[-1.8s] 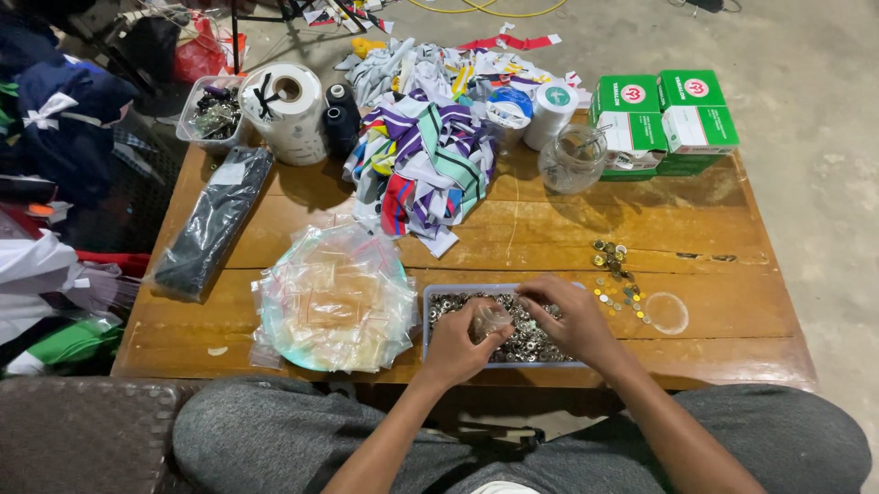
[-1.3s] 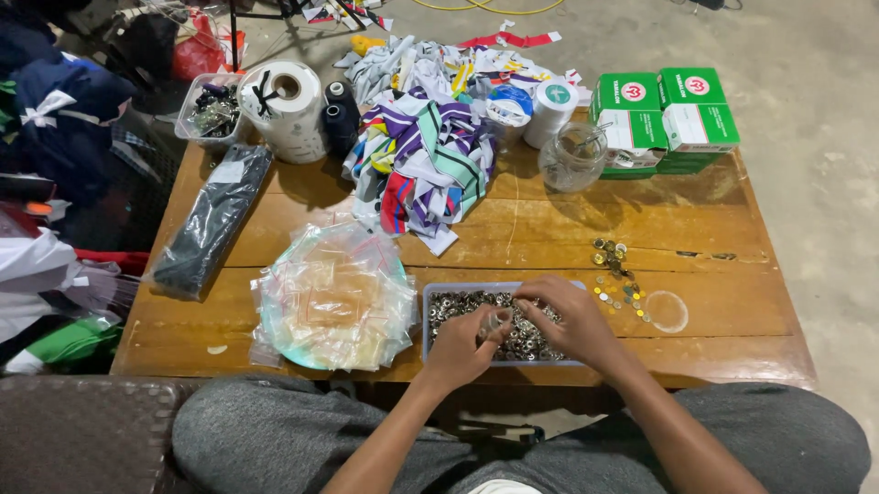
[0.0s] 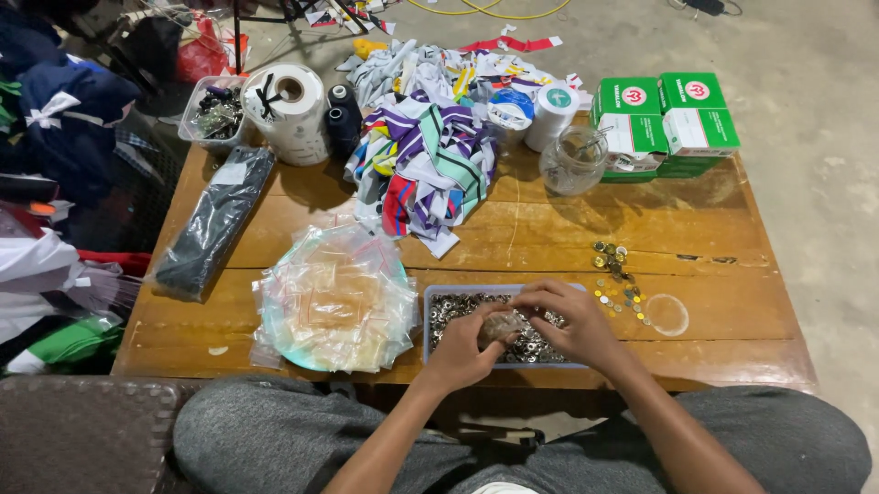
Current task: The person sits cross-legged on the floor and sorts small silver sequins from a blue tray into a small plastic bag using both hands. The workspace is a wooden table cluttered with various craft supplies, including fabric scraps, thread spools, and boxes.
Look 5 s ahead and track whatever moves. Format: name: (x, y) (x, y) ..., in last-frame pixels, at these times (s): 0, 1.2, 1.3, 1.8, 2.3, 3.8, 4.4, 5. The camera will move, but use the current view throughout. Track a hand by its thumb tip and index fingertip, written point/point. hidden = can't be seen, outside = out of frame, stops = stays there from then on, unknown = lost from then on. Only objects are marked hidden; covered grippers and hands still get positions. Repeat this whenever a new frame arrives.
small clear plastic bag: (500, 328) (500, 320) (496, 314) (489, 312) stops
left hand: (512, 341)/(513, 311) (509, 342)/(505, 315) (514, 338)/(507, 307) (503, 323)/(494, 305) (503, 320)/(496, 308) (509, 320)/(502, 311) (500, 318)/(504, 306) (498, 317)/(502, 306)
right hand: (526, 317)/(513, 304) (524, 317)/(510, 304) (527, 308)/(516, 289) (525, 346)/(513, 332) (530, 333)/(518, 324) (531, 326)/(522, 317) (524, 324)/(517, 320) (531, 323)/(516, 315)

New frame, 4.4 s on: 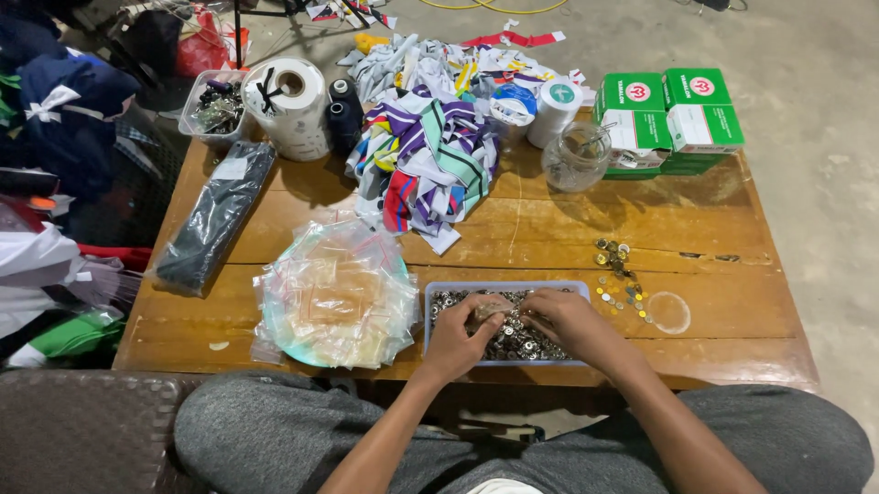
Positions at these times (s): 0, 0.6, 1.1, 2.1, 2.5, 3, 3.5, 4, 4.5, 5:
small clear plastic bag: (489, 313) (489, 313) (485, 308) (461, 304) (466, 306) stops
left hand: (502, 315)/(506, 302) (500, 314)/(504, 302) (500, 316)/(499, 300) (485, 297)/(481, 296) (486, 302)/(483, 300) (490, 306)/(487, 302) stops
right hand: (525, 321)/(519, 316) (532, 320)/(517, 312) (529, 313)/(524, 308) (511, 309)/(504, 295) (511, 315)/(509, 305) (514, 318)/(506, 302) (511, 317)/(509, 307) (513, 316)/(512, 312) stops

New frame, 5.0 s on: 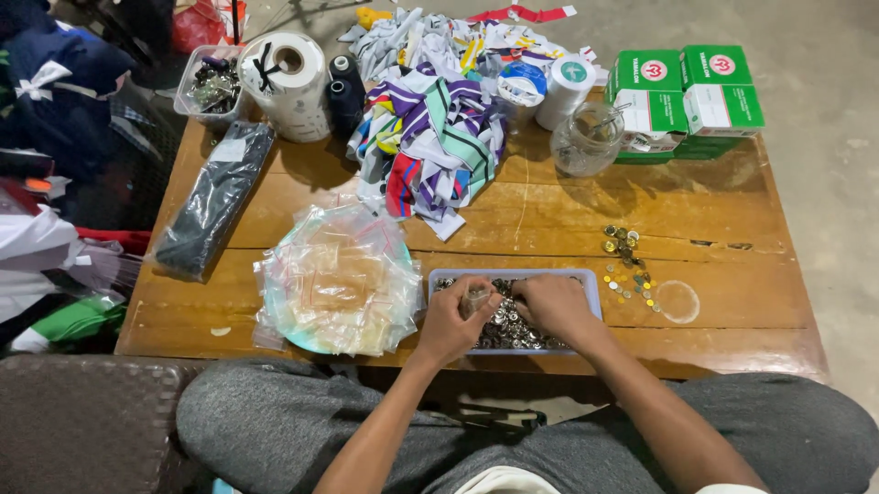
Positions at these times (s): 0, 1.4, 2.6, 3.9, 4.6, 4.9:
small clear plastic bag: (475, 299) (480, 302) (504, 308) (497, 297) stops
left hand: (500, 299)/(493, 296) (503, 299)/(498, 303) (504, 328)/(510, 291) (516, 310)/(505, 290) (512, 303)/(498, 297) (513, 307)/(498, 302)
right hand: (518, 306)/(521, 299) (528, 306)/(522, 292) (524, 303)/(512, 290) (531, 310)/(526, 301) (540, 307)/(525, 294) (537, 304)/(531, 297)

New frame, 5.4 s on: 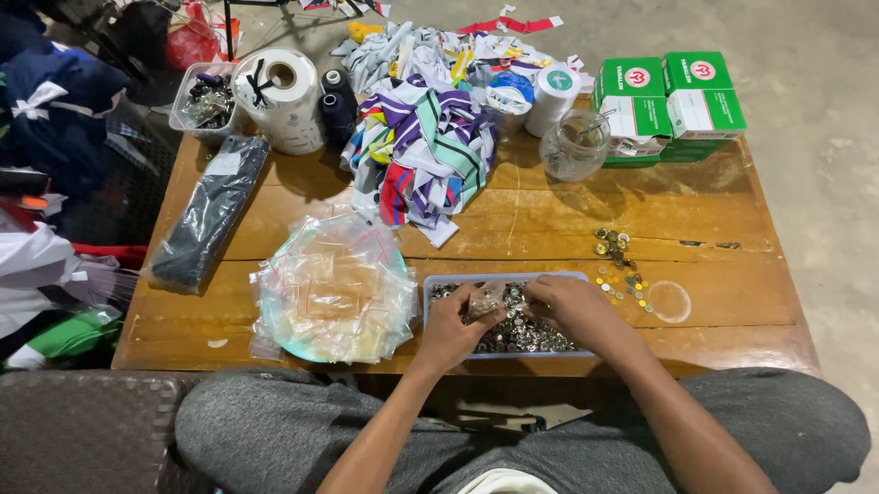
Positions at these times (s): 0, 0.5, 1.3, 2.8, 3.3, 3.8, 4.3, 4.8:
left hand: (505, 306)/(488, 312) (506, 310)/(498, 288) (497, 309)/(491, 287) (504, 308)/(497, 298) (503, 310)/(493, 298) (499, 303)/(490, 291) (498, 306)/(492, 293) (505, 306)/(499, 293)
right hand: (533, 311)/(531, 302) (536, 311)/(521, 303) (521, 323)/(510, 298) (524, 322)/(517, 303) (518, 311)/(511, 297) (517, 304)/(506, 288) (519, 312)/(512, 295) (524, 307)/(516, 292)

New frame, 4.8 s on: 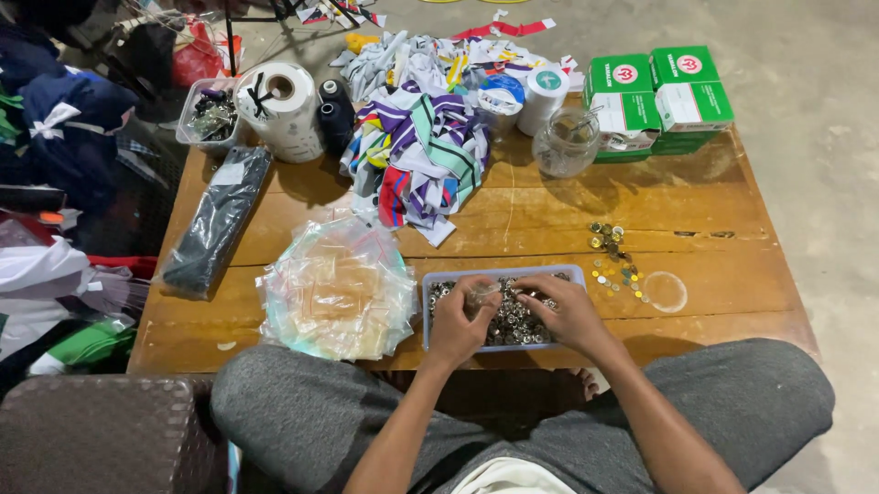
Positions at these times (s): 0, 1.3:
small clear plastic bag: (481, 295) (496, 306)
left hand: (500, 298)/(494, 287) (513, 316)/(500, 293)

